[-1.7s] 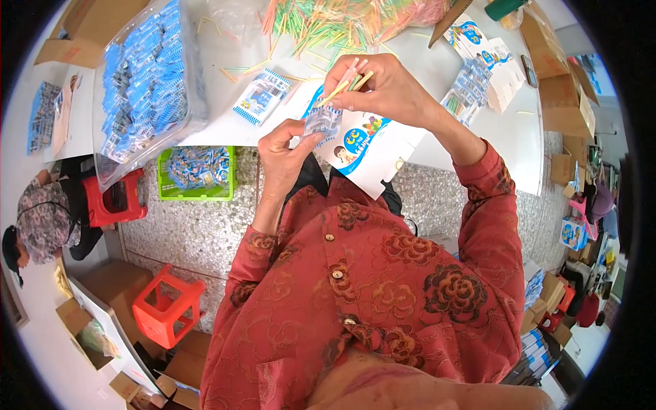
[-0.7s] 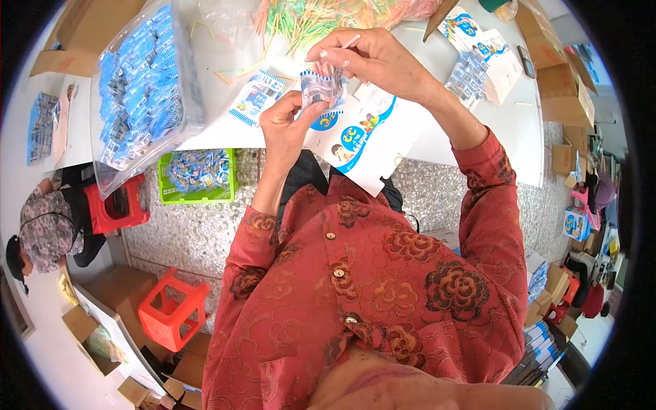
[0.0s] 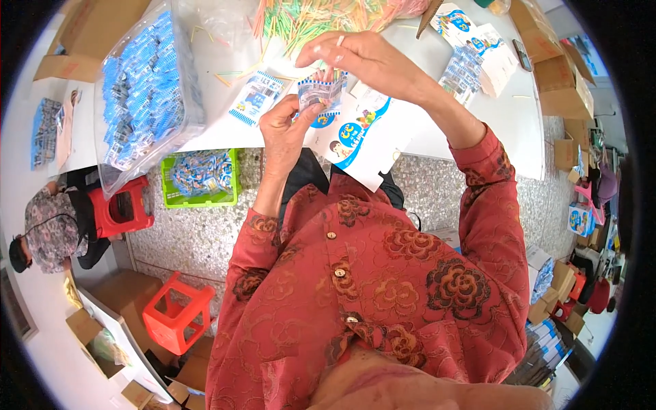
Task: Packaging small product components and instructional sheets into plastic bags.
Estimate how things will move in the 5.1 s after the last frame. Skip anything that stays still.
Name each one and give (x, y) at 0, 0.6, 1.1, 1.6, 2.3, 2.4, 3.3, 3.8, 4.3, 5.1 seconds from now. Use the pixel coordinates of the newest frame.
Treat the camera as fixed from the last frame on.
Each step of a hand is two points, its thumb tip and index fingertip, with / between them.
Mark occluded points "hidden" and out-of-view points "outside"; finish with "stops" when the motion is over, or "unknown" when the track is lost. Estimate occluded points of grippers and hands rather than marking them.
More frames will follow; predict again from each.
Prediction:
small clear plastic bag with blue striped edges: (321, 94) (326, 101) (333, 121) (340, 113) (447, 92) stops
bunch of thin colored sticks: (324, 83) (326, 104) (330, 119) (336, 116) hidden hidden (449, 98) stops
small clear plastic bag with blue striped edges: (256, 97) (256, 97) (256, 97) (256, 97) (256, 94) (259, 92) (262, 96) (291, 106) (280, 112) (301, 126)
left hand: (317, 108)/(317, 105) (308, 114)/(313, 108) (333, 133)/(328, 116) (345, 136)/(341, 121) (256, 106)/(251, 98) (253, 101)/(243, 90) (256, 99)/(246, 95) (288, 112)/(284, 112) (287, 130)/(284, 134) (299, 139)/(292, 139)
right hand: (317, 56)/(304, 66) (354, 95)/(357, 93) (360, 110)/(357, 112) (351, 115)/(339, 97) (446, 87)/(454, 82) (453, 90)/(464, 82) (311, 86)/(307, 65) (293, 93)/(301, 93) (282, 107)/(271, 89) (317, 134)/(312, 122)

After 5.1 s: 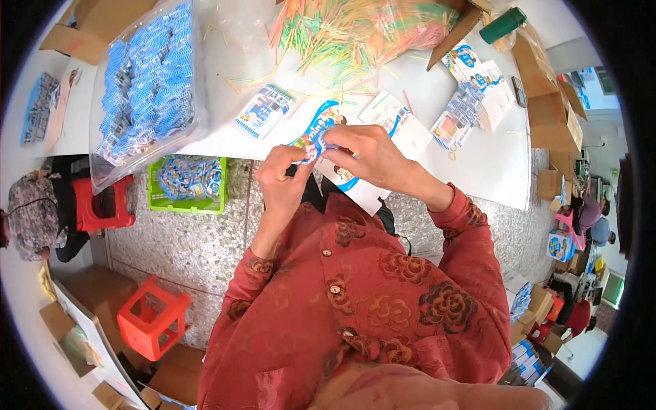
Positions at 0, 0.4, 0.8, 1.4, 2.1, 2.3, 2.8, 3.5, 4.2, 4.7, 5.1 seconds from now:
small clear plastic bag with blue striped edges: (316, 146) (315, 159) (309, 154) (300, 145) (308, 140) (305, 144) (309, 145) (322, 144) (337, 129) (337, 128) (344, 119)
bunch of thin colored sticks: hidden hidden hidden hidden hidden hidden (350, 69) (368, 70) (371, 90) (366, 92) (366, 88)
left hand: (308, 157)/(302, 156) (309, 167)/(304, 160) (303, 165)/(298, 163) (296, 160)/(292, 158) (302, 157)/(300, 155) (300, 159)/(298, 157) (305, 156)/(304, 154) (312, 154)/(307, 153) (325, 138)/(319, 135) (325, 137)/(320, 135) (330, 132)/(325, 126)
right hand: (330, 155)/(327, 142) (325, 162)/(326, 155) (341, 134)/(336, 120) (353, 68)/(342, 56) (347, 70)/(342, 65) (348, 54)/(344, 48) (341, 74)/(341, 71) (355, 76)/(356, 75) (351, 101)/(350, 99) (348, 102)/(345, 101) (343, 100)/(342, 95)

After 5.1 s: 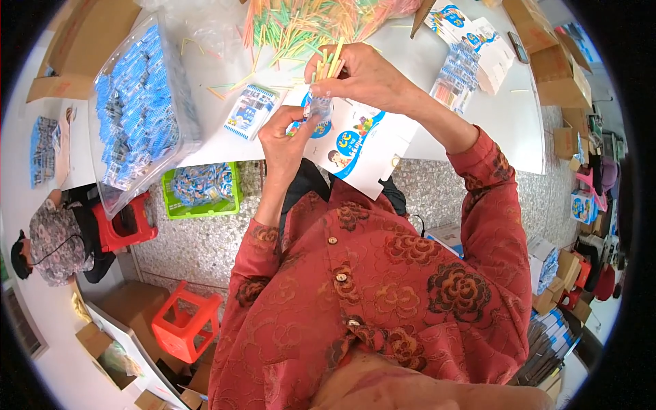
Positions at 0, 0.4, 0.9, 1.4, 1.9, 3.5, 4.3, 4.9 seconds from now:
small clear plastic bag with blue striped edges: (319, 108) (324, 99) (310, 93) (320, 92) (357, 113) (443, 94) stops
bunch of thin colored sticks: (327, 74) (327, 93) (310, 100) (321, 101) (353, 124) (440, 95) stops
small clear plastic bag with blue striped edges: (251, 111) (251, 111) (251, 111) (251, 111) (251, 111) (290, 116) (299, 121) (306, 137)
left hand: (315, 121)/(309, 116) (319, 112)/(317, 104) (306, 104)/(308, 96) (293, 101)/(298, 95) (338, 131)/(338, 122) (272, 114)/(266, 111) (296, 133)/(292, 135) (306, 144)/(300, 147)
right hand: (314, 89)/(313, 83) (313, 72)/(308, 72) (333, 37)/(327, 32) (333, 80)/(330, 80) (354, 122)/(350, 109) (303, 103)/(306, 94) (316, 114)/(306, 89) (327, 142)/(319, 136)

